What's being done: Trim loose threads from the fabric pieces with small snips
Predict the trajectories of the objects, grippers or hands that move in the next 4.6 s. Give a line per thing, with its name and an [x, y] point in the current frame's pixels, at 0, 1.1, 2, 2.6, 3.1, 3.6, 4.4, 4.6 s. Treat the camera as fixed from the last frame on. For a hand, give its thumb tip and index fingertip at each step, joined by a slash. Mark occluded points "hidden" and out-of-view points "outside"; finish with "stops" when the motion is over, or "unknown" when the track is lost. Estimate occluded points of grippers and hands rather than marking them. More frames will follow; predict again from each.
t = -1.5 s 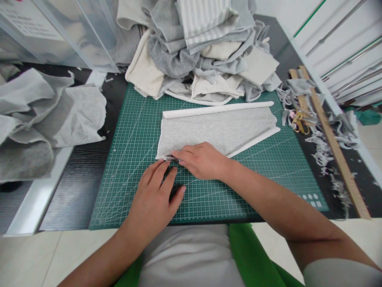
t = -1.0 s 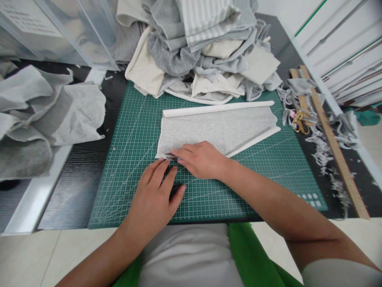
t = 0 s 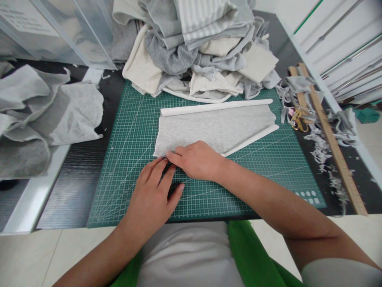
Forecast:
right hand: [175, 162]/[172, 158] [173, 161]/[171, 159] [170, 159]/[168, 157] [171, 162]/[167, 158] [172, 162]/[168, 157] [171, 159]/[168, 153] [171, 156]/[164, 153] [169, 156]/[164, 154]

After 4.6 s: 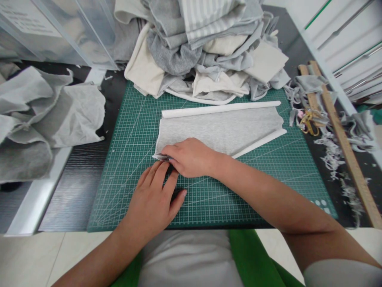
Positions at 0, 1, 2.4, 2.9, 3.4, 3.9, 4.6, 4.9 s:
small blue thread snips: [167, 158] [163, 159] [164, 157] [163, 156] [167, 155] [211, 148] [213, 149] [210, 154]
left hand: [182, 189]/[178, 169] [182, 189]/[178, 169] [182, 189]/[178, 170] [182, 189]/[178, 170] [182, 188]/[179, 170] [181, 187]/[178, 171] [178, 138]/[175, 126] [177, 148]/[179, 129]
right hand: [171, 160]/[165, 157] [169, 161]/[167, 162] [168, 158]/[164, 160] [167, 158]/[160, 158] [167, 157]/[157, 153] [207, 152]/[197, 143] [211, 153]/[211, 147] [210, 157]/[206, 152]

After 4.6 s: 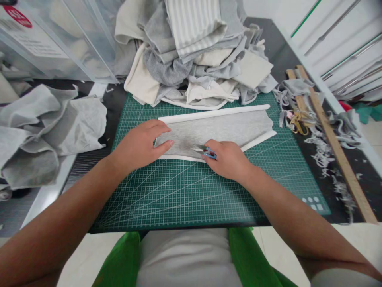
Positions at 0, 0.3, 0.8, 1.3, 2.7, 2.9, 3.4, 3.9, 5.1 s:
grey fabric piece with white curled edges: [210, 131] [210, 133] [205, 137] [206, 138] [204, 143] [206, 143] [210, 165] [200, 165] [193, 151]
small blue thread snips: [207, 151] [204, 156] [198, 165] [198, 169] [222, 151] [224, 152] [256, 122] [233, 125] [226, 130]
left hand: [172, 142]/[170, 131] [173, 152]/[174, 134] [170, 169]/[176, 135] [172, 167]/[176, 135] [147, 129]/[151, 126] [170, 145]/[171, 135] [175, 167]/[183, 152] [180, 163]/[174, 161] [172, 143]/[167, 146]
right hand: [204, 155]/[205, 150] [204, 159]/[200, 154] [200, 168]/[197, 165] [202, 171]/[204, 170] [229, 152]/[227, 154] [231, 153]/[230, 155] [249, 119]/[253, 123] [226, 128]/[231, 127] [219, 131]/[223, 133]

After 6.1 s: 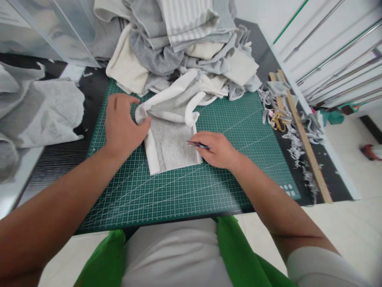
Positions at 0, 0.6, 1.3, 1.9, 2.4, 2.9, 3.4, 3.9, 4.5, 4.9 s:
small blue thread snips: [199, 145] [207, 151] [205, 155] [217, 156] [217, 158] [218, 157] [218, 158] [218, 158] [217, 156] [222, 154]
left hand: [147, 116]/[140, 104] [173, 165]/[182, 143] [187, 155]/[192, 151] [194, 174]/[206, 160] stops
right hand: [197, 146]/[188, 146] [206, 153]/[199, 151] [205, 156]/[199, 157] [210, 166]/[212, 157] [215, 163]/[215, 160] [214, 161]/[215, 159] [214, 161]/[216, 159] [214, 162]/[216, 160] [211, 153]/[218, 160] [211, 154]/[216, 159]

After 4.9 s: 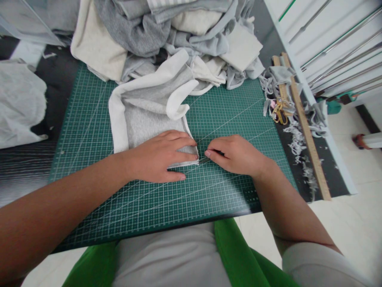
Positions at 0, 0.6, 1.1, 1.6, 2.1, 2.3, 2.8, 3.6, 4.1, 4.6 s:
left hand: [184, 176]/[198, 160] [184, 176]/[197, 160] [184, 176]/[198, 160] [184, 176]/[198, 160] [184, 177]/[197, 160] [184, 176]/[197, 160] [186, 167]/[197, 160] stops

